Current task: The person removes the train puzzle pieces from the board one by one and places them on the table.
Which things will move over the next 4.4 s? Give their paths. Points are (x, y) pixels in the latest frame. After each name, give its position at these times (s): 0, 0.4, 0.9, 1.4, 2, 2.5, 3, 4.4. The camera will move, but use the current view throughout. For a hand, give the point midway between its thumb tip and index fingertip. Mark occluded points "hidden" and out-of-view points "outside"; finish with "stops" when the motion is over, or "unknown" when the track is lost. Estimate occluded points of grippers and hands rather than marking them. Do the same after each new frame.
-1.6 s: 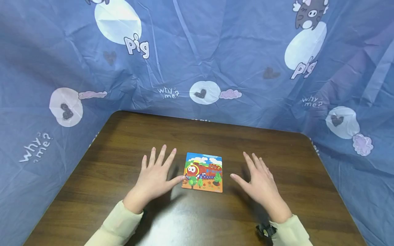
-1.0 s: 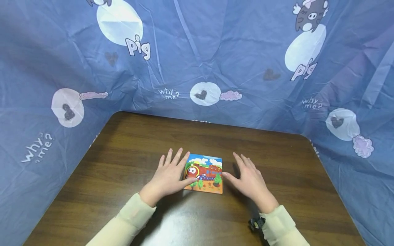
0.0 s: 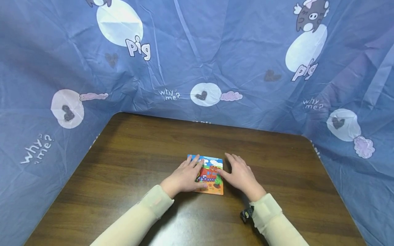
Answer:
jigsaw piece with cloud and red carriage: (215, 166) (215, 166) (215, 166) (215, 166) (215, 164) (215, 163) (216, 163) (250, 165)
right hand: (218, 160) (217, 161) (214, 163) (214, 164) (213, 162) (214, 160) (215, 159) (249, 160)

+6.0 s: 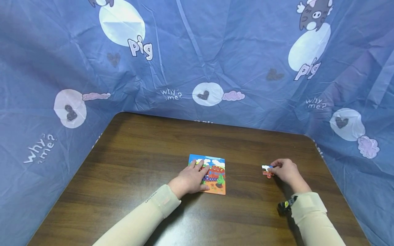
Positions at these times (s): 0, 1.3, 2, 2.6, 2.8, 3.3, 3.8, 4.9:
right hand: (264, 166) (265, 167) (254, 159) (233, 160) (229, 160) (223, 162) (216, 161) (209, 164)

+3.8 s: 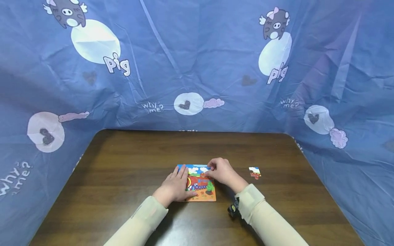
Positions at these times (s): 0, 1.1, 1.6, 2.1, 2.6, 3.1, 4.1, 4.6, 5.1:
right hand: (203, 168) (197, 172) (197, 171) (196, 170) (196, 172) (197, 171) stops

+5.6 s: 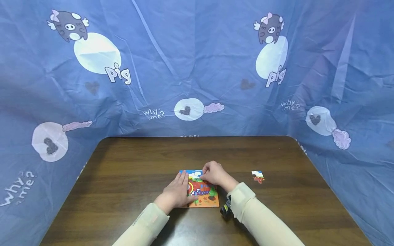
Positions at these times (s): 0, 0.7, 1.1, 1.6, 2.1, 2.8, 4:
jigsaw piece with cloud and green hill: (196, 176) (196, 175) (195, 175) (197, 172) (209, 169) (229, 169) (240, 176)
left hand: (191, 182) (189, 176) (188, 176) (188, 175) (188, 175) (191, 182) unknown
right hand: (199, 173) (199, 174) (199, 173) (200, 170) (211, 166) (228, 164) (237, 172)

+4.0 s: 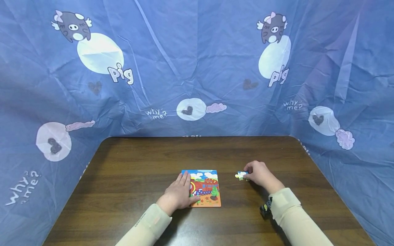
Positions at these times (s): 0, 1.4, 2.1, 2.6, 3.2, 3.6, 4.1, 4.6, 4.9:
right hand: (240, 172) (238, 170) (221, 168) (207, 171) (194, 176) (190, 178) stops

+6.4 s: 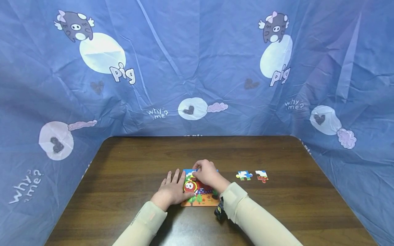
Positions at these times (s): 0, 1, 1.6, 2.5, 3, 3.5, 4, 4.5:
jigsaw piece with sky and yellow tab: (192, 174) (214, 168) (224, 170) (227, 176) (227, 176) (227, 176) stops
right hand: (191, 169) (212, 163) (223, 165) (225, 169) (224, 171) (224, 171) (223, 170) (216, 172)

